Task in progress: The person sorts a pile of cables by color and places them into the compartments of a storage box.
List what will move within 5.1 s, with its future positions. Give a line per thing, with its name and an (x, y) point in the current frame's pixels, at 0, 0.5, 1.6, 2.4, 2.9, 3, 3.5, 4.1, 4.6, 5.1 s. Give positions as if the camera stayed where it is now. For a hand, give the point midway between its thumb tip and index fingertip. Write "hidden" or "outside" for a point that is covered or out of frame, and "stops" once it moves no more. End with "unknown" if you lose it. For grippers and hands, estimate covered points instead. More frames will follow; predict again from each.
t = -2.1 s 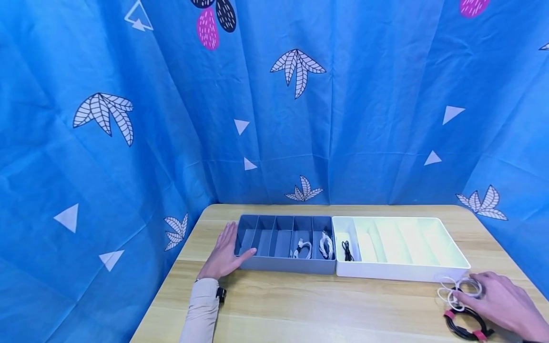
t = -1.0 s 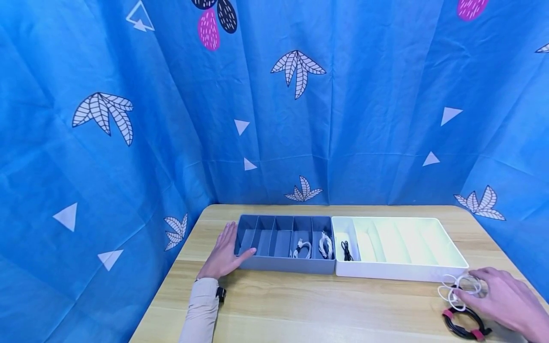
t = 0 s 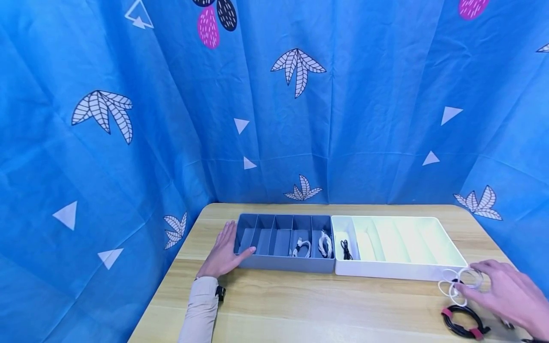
white looped cable with black tie: (458, 285) (462, 280) (434, 267) (411, 256) (399, 251) (396, 250) (385, 246) (368, 243) (358, 242) (348, 240)
right hand: (463, 277) (467, 273) (436, 261) (410, 249) (399, 244) (396, 243) (384, 239) (367, 235) (357, 233) (346, 233)

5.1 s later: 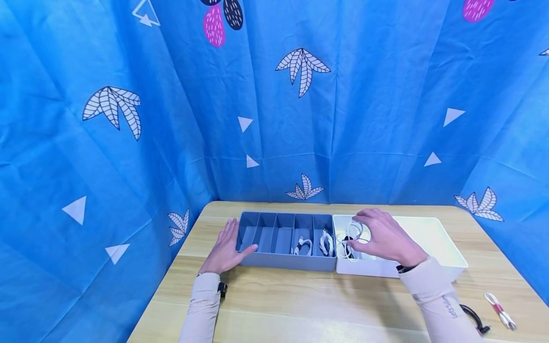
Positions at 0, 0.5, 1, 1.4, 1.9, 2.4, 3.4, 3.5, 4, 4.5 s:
white looped cable with black tie: (350, 239) (342, 238) (336, 238) (329, 238) (321, 238) (315, 237) (304, 239) (303, 239) (299, 238) (296, 237)
right hand: (348, 232) (341, 231) (334, 229) (326, 229) (319, 229) (312, 229) (300, 229) (299, 229) (295, 228) (294, 228)

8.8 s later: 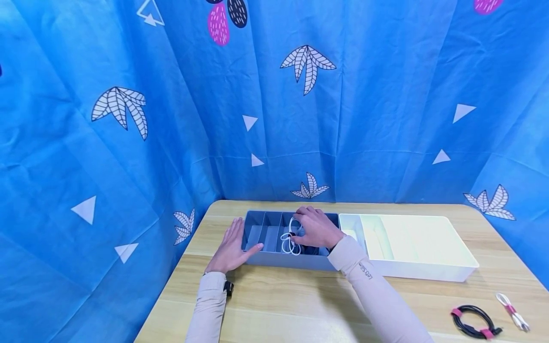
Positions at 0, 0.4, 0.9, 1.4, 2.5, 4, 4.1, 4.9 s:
right hand: (289, 229) (289, 227) (289, 228) (288, 227) (283, 226) (301, 226) (306, 226) (352, 230)

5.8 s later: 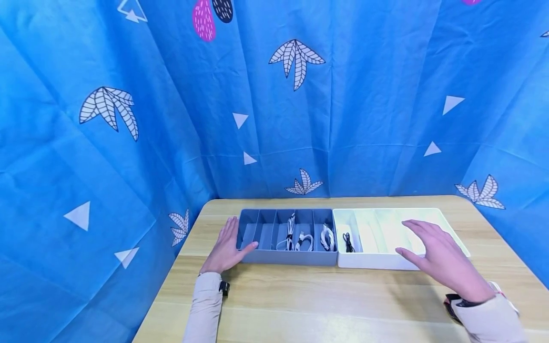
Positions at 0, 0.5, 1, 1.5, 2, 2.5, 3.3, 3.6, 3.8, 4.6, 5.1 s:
black coiled cable with pink straps: (454, 307) (454, 307) (454, 307) (454, 307) (454, 307) (454, 307) (465, 312) (464, 311) (464, 311) (458, 306) (458, 303)
right hand: (398, 239) (421, 244) (440, 260) (449, 271) (456, 289) (458, 303) (456, 310) (455, 311) (454, 310) (449, 308) (448, 305)

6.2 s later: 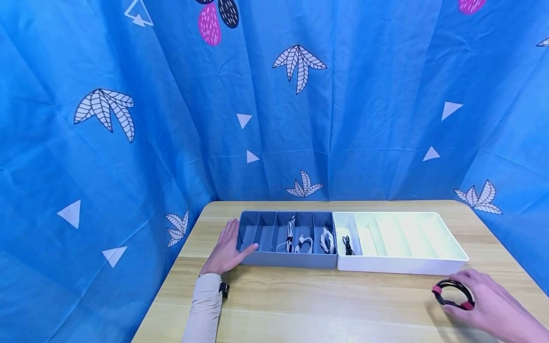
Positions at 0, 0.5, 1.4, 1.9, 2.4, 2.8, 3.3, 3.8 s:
black coiled cable with pink straps: (454, 294) (453, 289) (443, 275) (434, 266) (427, 258) (416, 251) (401, 240) (390, 235)
right hand: (443, 297) (443, 290) (433, 278) (426, 270) (417, 260) (408, 251) (394, 240) (382, 235)

